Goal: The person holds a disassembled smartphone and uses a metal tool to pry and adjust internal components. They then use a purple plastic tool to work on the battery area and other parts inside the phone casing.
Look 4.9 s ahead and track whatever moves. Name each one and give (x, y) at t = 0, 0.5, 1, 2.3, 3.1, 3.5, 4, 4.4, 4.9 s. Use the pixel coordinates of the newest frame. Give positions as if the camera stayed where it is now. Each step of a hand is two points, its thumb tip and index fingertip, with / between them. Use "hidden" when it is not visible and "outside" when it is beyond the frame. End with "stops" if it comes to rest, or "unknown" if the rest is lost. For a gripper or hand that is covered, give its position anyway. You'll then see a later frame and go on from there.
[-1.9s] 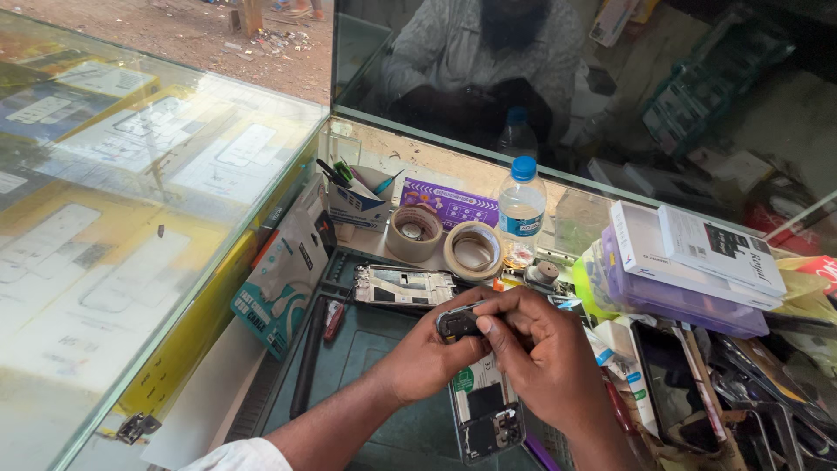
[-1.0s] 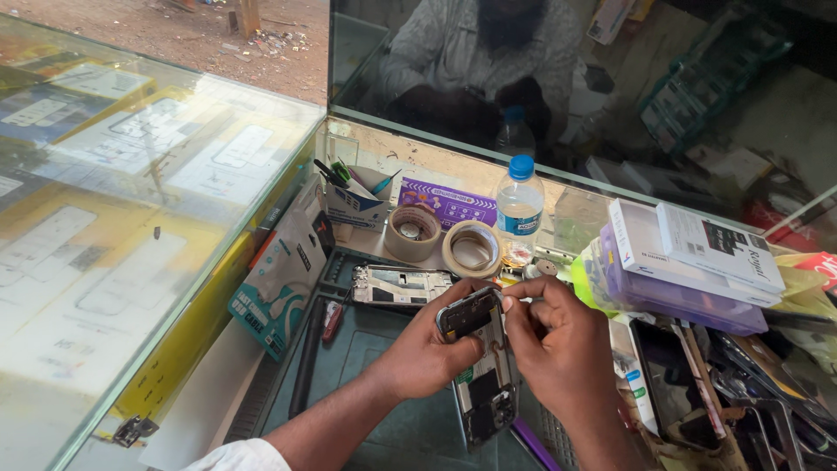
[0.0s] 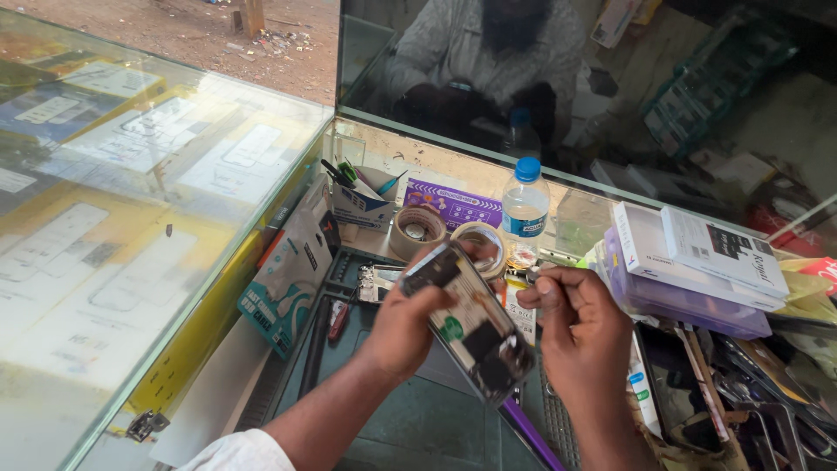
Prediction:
opened smartphone with exposed battery: (467, 323) (493, 317) (484, 368) (475, 306) (474, 304) (469, 300) (470, 305) (474, 313) (474, 319)
small thin metal pry blade: (531, 275) (562, 279) (538, 278) (446, 331) (426, 354) (425, 354) (425, 354) hidden hidden
left hand: (448, 304)/(471, 246) (403, 255)/(493, 236) (434, 275)/(518, 362) (443, 264)/(495, 298) (442, 267)/(491, 294) (435, 268)/(487, 291) (440, 267)/(490, 298) (445, 276)/(491, 312) (453, 276)/(500, 317)
right hand: (543, 281)/(540, 274) (569, 273)/(569, 271) (549, 287)/(552, 284) (463, 338)/(454, 322) (443, 360)/(432, 349) (444, 365)/(432, 348) (449, 361)/(431, 347) (448, 362)/(434, 354) (447, 372)/(436, 368)

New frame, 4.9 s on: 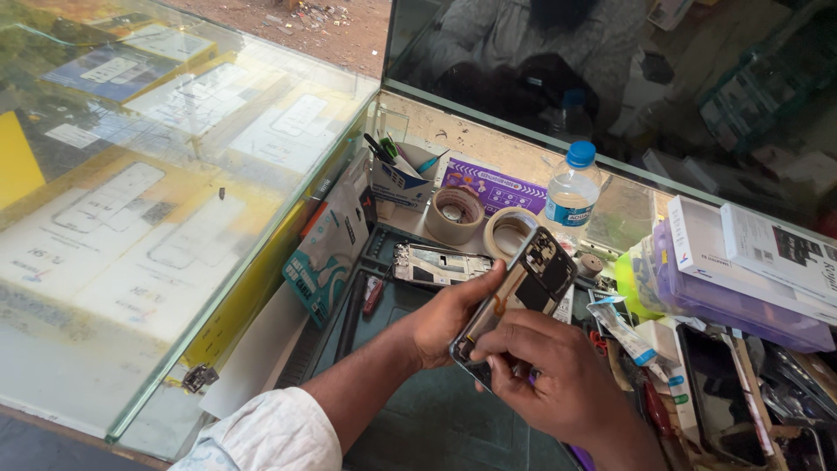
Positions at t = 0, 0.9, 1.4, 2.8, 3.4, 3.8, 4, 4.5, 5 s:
left hand: (495, 262)/(541, 308) (485, 264)/(531, 297) (485, 255)/(537, 303) (499, 270)/(534, 328) (493, 266)/(535, 314) (489, 268)/(532, 303) (499, 269)/(536, 316) (496, 263)/(542, 309) (478, 249)/(529, 288)
right hand: (487, 358)/(477, 354) (486, 356)/(471, 346) (495, 342)/(478, 327) (494, 358)/(478, 352) (491, 349)/(479, 344) (489, 351)/(476, 346) (495, 364)/(482, 359) (497, 366)/(486, 362) (506, 365)/(493, 356)

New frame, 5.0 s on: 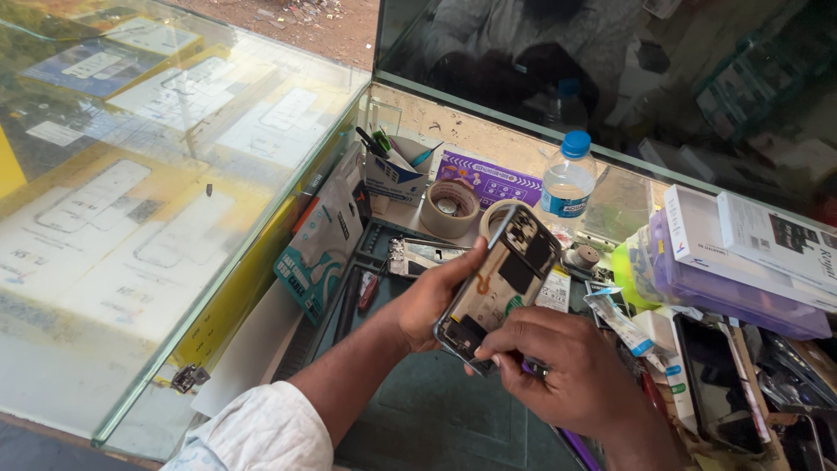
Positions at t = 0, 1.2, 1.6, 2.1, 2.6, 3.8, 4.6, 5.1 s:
opened smartphone with exposed battery: (498, 289) (501, 307) (504, 313) (504, 330) (502, 328) (512, 341) (513, 341) (506, 335)
small thin metal pry blade: hidden (462, 323) (472, 312) (528, 273) (490, 308) (571, 253) (557, 267) (525, 287)
left hand: (473, 243)/(525, 282) (477, 251)/(525, 278) (486, 257)/(531, 288) (499, 261)/(557, 305) (492, 266)/(539, 309) (507, 274)/(559, 325) (508, 278)/(556, 328) (504, 268)/(549, 326)
right hand: (502, 360)/(489, 351) (482, 342)/(478, 320) (494, 327)/(491, 306) (537, 296)/(535, 274) (512, 320)/(507, 305) (575, 269)/(582, 256) (568, 277)/(564, 267) (538, 297)/(532, 289)

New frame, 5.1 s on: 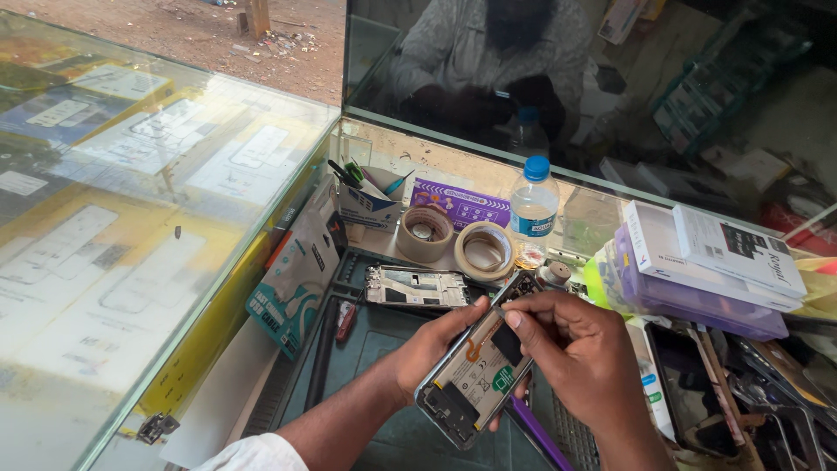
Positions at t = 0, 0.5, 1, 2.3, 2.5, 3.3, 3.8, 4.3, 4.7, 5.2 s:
opened smartphone with exposed battery: (487, 360) (487, 363) (486, 360) (489, 354) (489, 354) (486, 350) (486, 349) (488, 350) (489, 346) (483, 336)
small thin metal pry blade: (501, 311) (510, 307) (481, 331) (464, 347) (454, 363) (460, 346) (445, 368) (448, 364) (463, 345) (483, 320)
left hand: (481, 293)/(528, 348) (479, 296)/(529, 348) (477, 296)/(524, 344) (474, 298)/(516, 344) (474, 297)/(511, 345) (470, 292)/(515, 326) (473, 290)/(515, 329) (474, 289)/(507, 329) (470, 291)/(499, 325) (461, 277)/(514, 304)
right hand: (514, 321)/(508, 313) (523, 315)/(517, 305) (497, 341)/(490, 331) (480, 356)/(473, 343) (463, 368)/(461, 364) (475, 356)/(469, 341) (459, 374)/(454, 369) (460, 365)/(464, 356) (465, 373)/(464, 356) (495, 335)/(493, 306)

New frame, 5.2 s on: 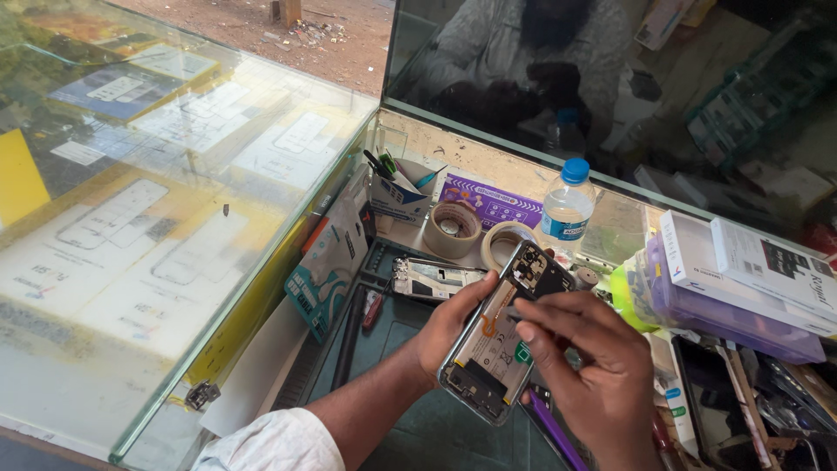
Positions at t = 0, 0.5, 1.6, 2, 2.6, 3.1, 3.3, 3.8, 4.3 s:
opened smartphone with exposed battery: (506, 332) (508, 340) (523, 369) (542, 371) (530, 376) (528, 379) (524, 376) (527, 378) (536, 378)
small thin metal pry blade: (513, 315) (503, 320) (576, 275) (577, 280) hidden hidden hidden hidden hidden
left hand: (487, 272)/(539, 302) (482, 274)/(536, 305) (512, 300)/(561, 356) (532, 325)/(555, 305) (530, 385)/(552, 344) (529, 394)/(559, 315) (533, 387)/(543, 308) (534, 392)/(552, 307) (549, 412)/(556, 313)
right hand: (524, 331)/(524, 302) (511, 330)/(516, 311) (583, 291)/(590, 280) (577, 299)/(584, 291) (525, 327)/(536, 316) (508, 340)/(522, 332) (518, 322)/(534, 319) (548, 308)/(559, 305) (550, 315)/(560, 316)

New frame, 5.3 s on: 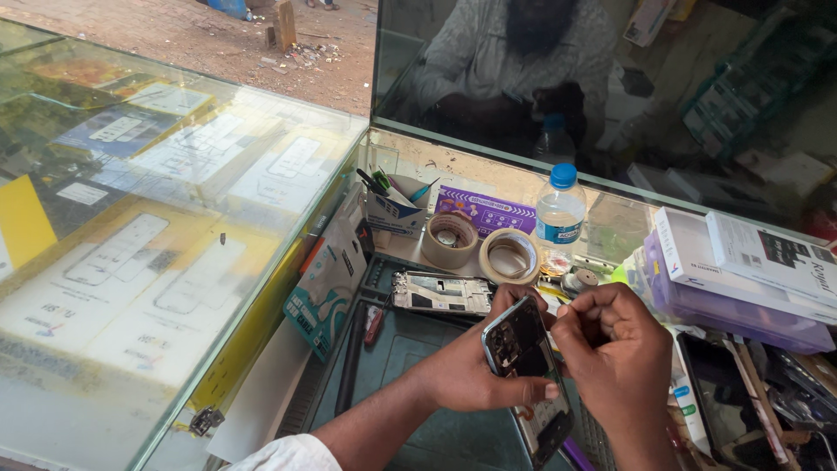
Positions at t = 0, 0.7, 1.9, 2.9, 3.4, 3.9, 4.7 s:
opened smartphone with exposed battery: (528, 381) (520, 366) (516, 400) (484, 468) stops
small thin metal pry blade: (551, 339) hidden hidden (515, 390) hidden hidden hidden
left hand: (551, 397)/(549, 313) (543, 352)/(536, 295) (407, 232)/(485, 249) (497, 366)/(483, 349) (491, 377)/(488, 364) (437, 391)/(426, 373) (437, 398)/(431, 393)
right hand: (562, 316)/(571, 308) (577, 308)/(564, 297) (548, 399)/(549, 410) (543, 429)/(541, 413) (548, 403)/(536, 380) (577, 400)/(559, 384) (556, 429)/(534, 402)

